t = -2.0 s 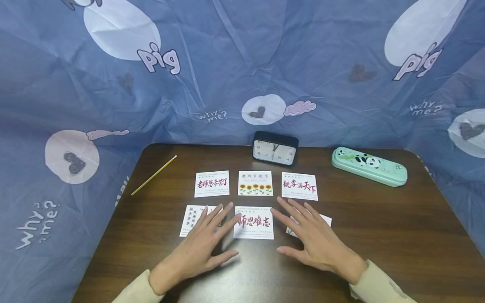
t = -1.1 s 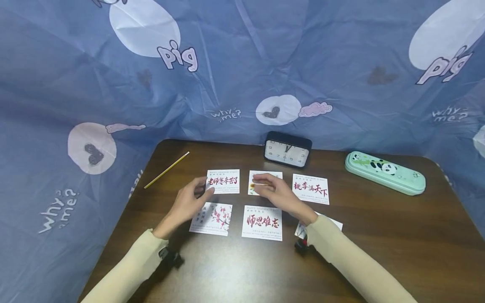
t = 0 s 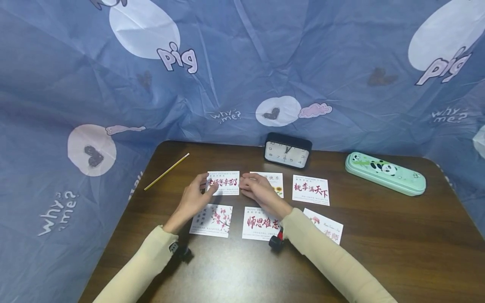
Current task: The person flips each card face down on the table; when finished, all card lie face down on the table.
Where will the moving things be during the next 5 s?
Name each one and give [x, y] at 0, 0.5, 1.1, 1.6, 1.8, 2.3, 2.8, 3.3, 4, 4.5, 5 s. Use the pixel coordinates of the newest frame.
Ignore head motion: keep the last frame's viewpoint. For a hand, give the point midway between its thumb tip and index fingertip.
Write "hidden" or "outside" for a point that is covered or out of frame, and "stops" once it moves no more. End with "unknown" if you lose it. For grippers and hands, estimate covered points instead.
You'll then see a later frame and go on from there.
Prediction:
white card with red calligraphy 老师您辛苦了: [223, 183] [222, 182] [224, 180] [225, 175] [225, 173] [222, 173] [222, 176] [221, 181] stops
left hand: [212, 178] [217, 180] [223, 179] [223, 174] [219, 173] [208, 171] [205, 176] [203, 182] [202, 180] [211, 175] [237, 175]
right hand: [240, 177] [241, 173] [230, 175] [225, 173] [226, 172] [235, 175] [241, 174] [240, 178] [241, 178] [258, 173] [278, 173]

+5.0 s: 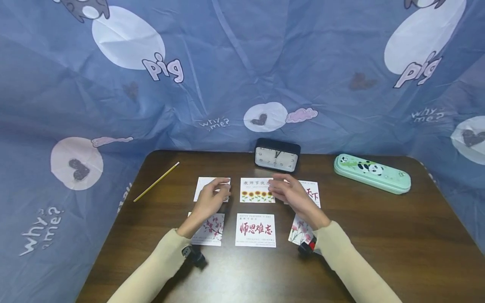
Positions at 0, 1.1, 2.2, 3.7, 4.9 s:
white card with sunflowers: [258, 190] [258, 190] [259, 191] [257, 177] [257, 185]
left hand: [227, 181] [237, 185] [256, 188] [243, 173] [240, 186]
right hand: [269, 178] [276, 185] [267, 187] [268, 181] [274, 185]

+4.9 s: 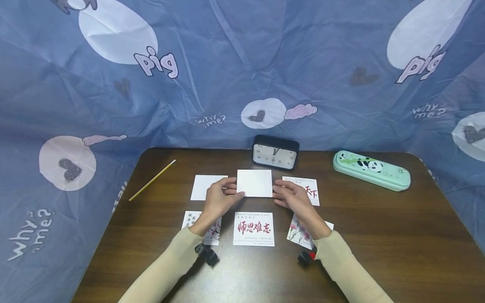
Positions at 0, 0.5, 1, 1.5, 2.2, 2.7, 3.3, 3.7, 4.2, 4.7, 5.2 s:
left hand: [238, 184] [237, 186] [239, 187] [243, 186] [278, 187] [287, 189] [288, 190] [290, 192] [290, 192] [293, 185] [299, 182]
right hand: [272, 183] [272, 186] [273, 186] [283, 183] [313, 186] [320, 190] [318, 191] [317, 191] [321, 188] [312, 182] [299, 183]

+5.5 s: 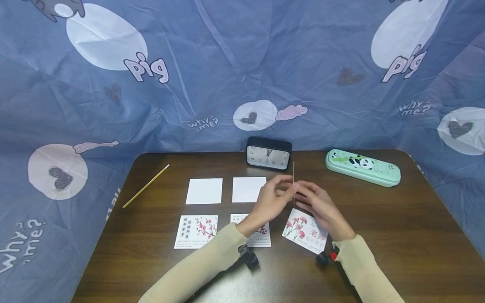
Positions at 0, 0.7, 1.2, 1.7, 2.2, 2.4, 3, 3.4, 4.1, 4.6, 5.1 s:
left hand: [290, 180] [279, 178] [276, 184] [278, 187] [279, 188] [278, 190] [267, 196] [239, 204] [195, 217] [185, 219] [184, 222]
right hand: [292, 181] [304, 177] [310, 177] [312, 178] [313, 180] [313, 180] [297, 184] [270, 195] [220, 228] [213, 231] [216, 232]

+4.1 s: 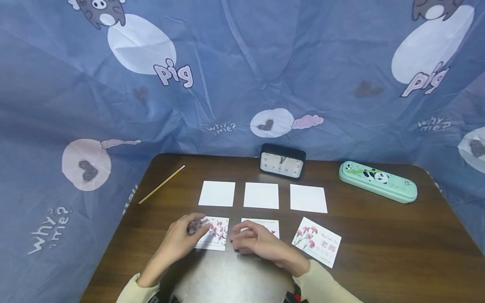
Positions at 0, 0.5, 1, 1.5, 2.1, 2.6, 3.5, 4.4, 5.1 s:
left hand: [208, 217] [198, 219] [197, 222] [199, 223] [203, 226] [211, 230] [211, 221] [191, 221] [191, 225]
right hand: [232, 230] [225, 233] [227, 234] [229, 231] [231, 228] [225, 225] [219, 222] [229, 220] [232, 226]

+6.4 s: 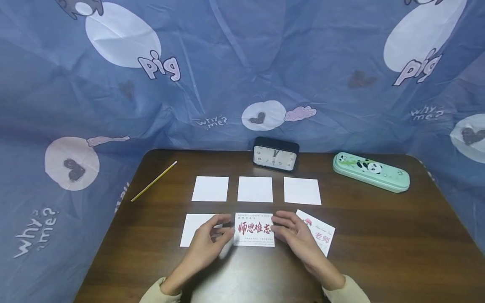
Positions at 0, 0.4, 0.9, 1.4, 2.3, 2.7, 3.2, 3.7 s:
left hand: [231, 220] [236, 221] [238, 223] [240, 225] [252, 225] [252, 225] [242, 222] [236, 225]
right hand: [270, 216] [274, 222] [275, 225] [274, 224] [259, 226] [256, 225] [265, 222] [271, 222]

